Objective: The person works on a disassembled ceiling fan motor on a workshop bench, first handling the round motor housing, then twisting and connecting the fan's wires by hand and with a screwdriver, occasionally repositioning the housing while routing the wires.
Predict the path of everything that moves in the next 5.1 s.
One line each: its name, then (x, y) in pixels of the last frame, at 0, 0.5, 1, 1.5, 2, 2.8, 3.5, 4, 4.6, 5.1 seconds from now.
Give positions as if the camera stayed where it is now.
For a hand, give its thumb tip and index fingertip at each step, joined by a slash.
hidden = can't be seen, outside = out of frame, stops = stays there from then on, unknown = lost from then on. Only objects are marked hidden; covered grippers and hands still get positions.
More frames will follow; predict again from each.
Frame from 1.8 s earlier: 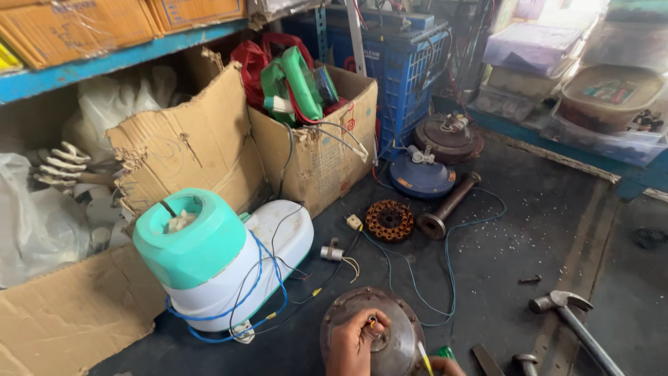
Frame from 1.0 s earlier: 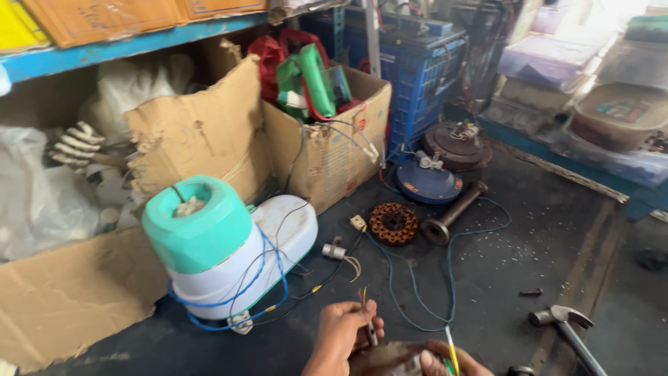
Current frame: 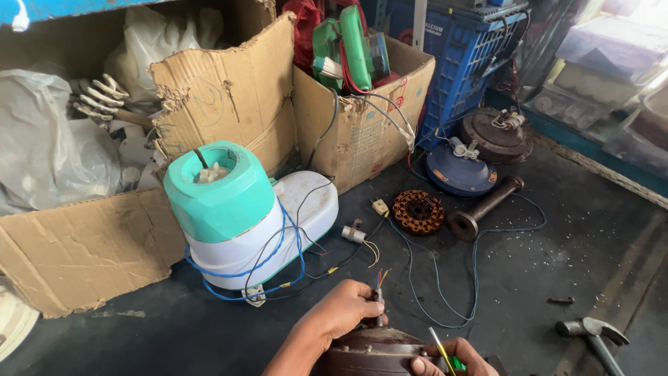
brown ceiling fan motor with shaft and wires: (374, 353) (374, 359) (366, 359) (360, 361) (354, 362) (345, 365) (341, 362) (336, 361) (350, 366) (377, 357)
thin yellow screwdriver: (445, 355) (444, 349) (406, 337) (382, 331) (375, 327) (381, 334) (376, 328) (371, 329) (378, 330) (418, 322)
left hand: (382, 304)/(382, 311) (367, 293)/(374, 309) (365, 298)/(372, 314) (362, 299)/(366, 313) (359, 298)/(365, 312) (356, 295)/(366, 311) (361, 298)/(360, 310) (357, 297)/(355, 309) (368, 298)/(367, 311) (392, 293)/(390, 305)
right hand: (414, 352)/(434, 353) (438, 369)/(441, 345) (406, 350)/(399, 325) (388, 341)/(385, 328) (396, 335)/(377, 325) (376, 341)/(375, 323) (378, 341)/(370, 322) (373, 337)/(368, 322) (396, 343)/(377, 321) (426, 330)/(409, 312)

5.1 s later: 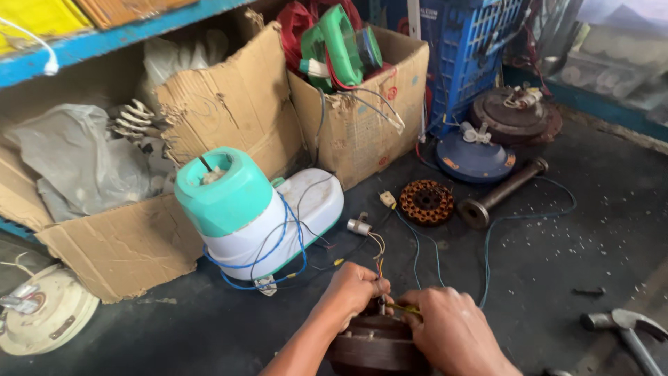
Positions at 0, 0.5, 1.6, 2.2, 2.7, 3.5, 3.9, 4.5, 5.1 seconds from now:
brown ceiling fan motor with shaft and wires: (376, 345) (380, 348) (384, 343) (389, 345) (391, 343) (392, 335) stops
thin yellow screwdriver: (407, 309) (405, 305) (409, 302) (403, 296) (421, 299) (406, 293) (406, 292) (414, 292) (413, 290)
left hand: (390, 283)/(389, 296) (392, 282)/(388, 293) (398, 280)/(392, 290) (401, 279)/(395, 290) stops
right hand: (414, 316)/(400, 300) (417, 310)/(403, 299) (422, 310)/(412, 304) (430, 318)/(410, 303) (416, 304)/(414, 292) (430, 306)/(411, 294) (440, 314)/(414, 294) (421, 295)/(425, 299) (422, 294)/(421, 297)

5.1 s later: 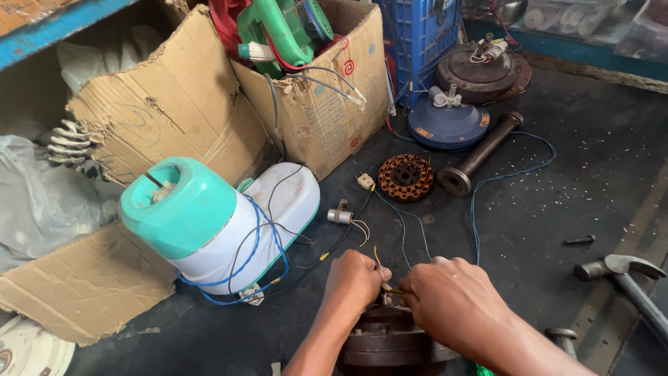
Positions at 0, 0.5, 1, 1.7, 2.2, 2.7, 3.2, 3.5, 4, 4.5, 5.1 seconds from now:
brown ceiling fan motor with shaft and wires: (390, 341) (392, 339) (394, 338) (397, 334) stops
thin yellow screwdriver: (400, 291) (412, 293) (401, 288) (410, 288) (424, 287) (422, 284) (406, 285) (411, 285) (407, 280) (418, 282) (416, 283)
left hand: (388, 272)/(378, 284) (389, 272)/(378, 285) (390, 270)/(383, 281) (393, 266)/(384, 275) (393, 267)/(384, 275) (395, 267)/(385, 275) (398, 265)/(390, 276) (398, 265)/(390, 272) stops
right hand: (410, 295)/(410, 297) (427, 304)/(400, 284) (421, 298)/(397, 282) (411, 294)/(409, 279) (421, 296)/(409, 278) (417, 293)/(407, 277) (436, 307)/(413, 283) (417, 291)/(412, 281) (440, 302)/(410, 273) (424, 289)/(411, 278) (425, 291)/(418, 293)

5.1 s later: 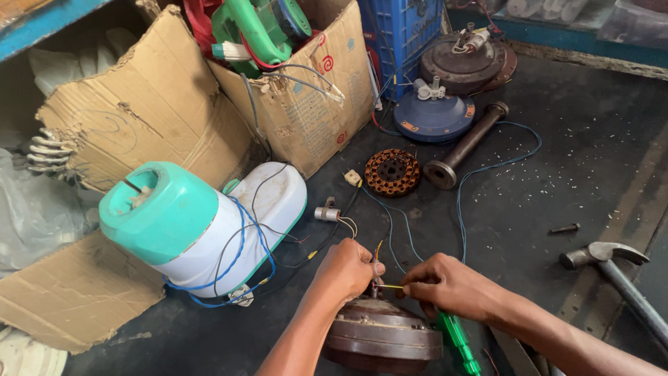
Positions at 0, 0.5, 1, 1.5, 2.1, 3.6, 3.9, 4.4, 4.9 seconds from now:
thin yellow screwdriver: (399, 287) (402, 286) (400, 287) (389, 286) (426, 256) (410, 240) (388, 237) (385, 230) (388, 229)
left hand: (382, 268)/(375, 272) (385, 270)/(372, 271) (389, 268)/(382, 275) (386, 268)/(376, 270) (382, 263)/(371, 258) (362, 247)/(368, 256) (364, 250)/(364, 256) (364, 247)/(366, 247) (369, 253)/(371, 250)
right hand: (407, 295)/(402, 296) (407, 296)/(395, 280) (408, 298)/(399, 281) (407, 295)/(388, 281) (402, 273)/(405, 274) (392, 256)/(395, 255) (375, 252)/(379, 250) (374, 251)/(387, 247) (374, 251)/(397, 260)

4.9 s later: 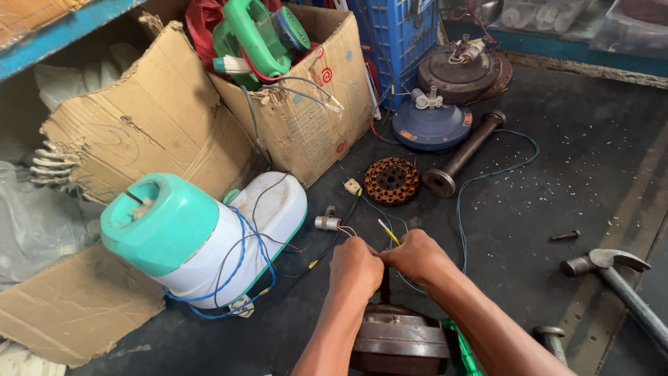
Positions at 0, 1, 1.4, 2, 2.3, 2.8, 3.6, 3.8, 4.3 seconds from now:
brown ceiling fan motor with shaft and wires: (397, 337) (392, 337) (390, 338) (385, 337) (386, 337) (384, 338) (377, 338) (375, 339) (392, 339)
thin yellow screwdriver: (391, 236) (407, 242) (408, 244) (410, 254) (412, 252) (410, 274) (393, 267) (393, 266) (419, 272)
left hand: (373, 260)/(375, 257) (378, 257)/(375, 263) (378, 260)/(373, 267) (371, 252)/(369, 262) (371, 251)/(370, 260) (371, 251)/(369, 260) (378, 258)/(374, 262) (379, 260)/(376, 266) (394, 262)/(388, 264)
right hand: (378, 258)/(401, 267) (389, 260)/(387, 266) (388, 263)/(388, 268) (386, 261)/(383, 267) (389, 263)/(384, 263) (405, 279)/(397, 256) (407, 277)/(404, 270) (406, 273)/(402, 257) (428, 273)/(426, 261)

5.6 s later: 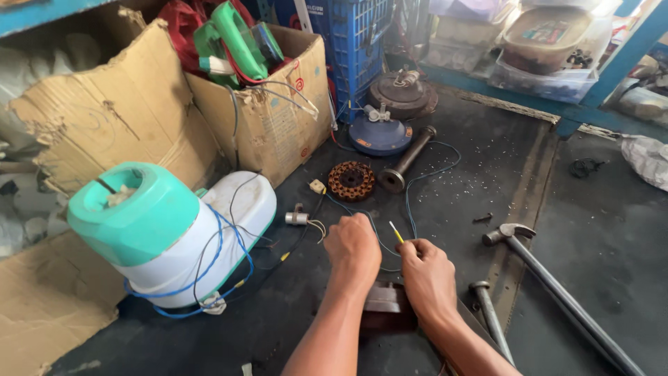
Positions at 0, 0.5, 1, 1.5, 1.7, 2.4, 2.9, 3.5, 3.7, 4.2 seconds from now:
brown ceiling fan motor with shaft and wires: (386, 306) (361, 313) (370, 282) (367, 294) (370, 294) (371, 297) (374, 303) (370, 288) (367, 288) (365, 280)
thin yellow screwdriver: (399, 237) (383, 234) (376, 208) (345, 234) (347, 233) (349, 237) (352, 239) (353, 239) (350, 237) (352, 230)
left hand: (363, 231)/(365, 235) (341, 242)/(339, 245) (334, 257)/(321, 235) (331, 260)/(319, 253) (334, 265)/(325, 259) (331, 270)/(320, 272) (336, 270)/(325, 274) stops
right hand: (409, 246)/(404, 249) (389, 239)/(393, 244) (362, 218)/(371, 233) (343, 260)/(357, 252) (348, 257)/(358, 252) (353, 257)/(362, 251) (353, 254)/(368, 253) (348, 263)/(366, 256) (353, 260)/(363, 255) (339, 254)/(361, 254)

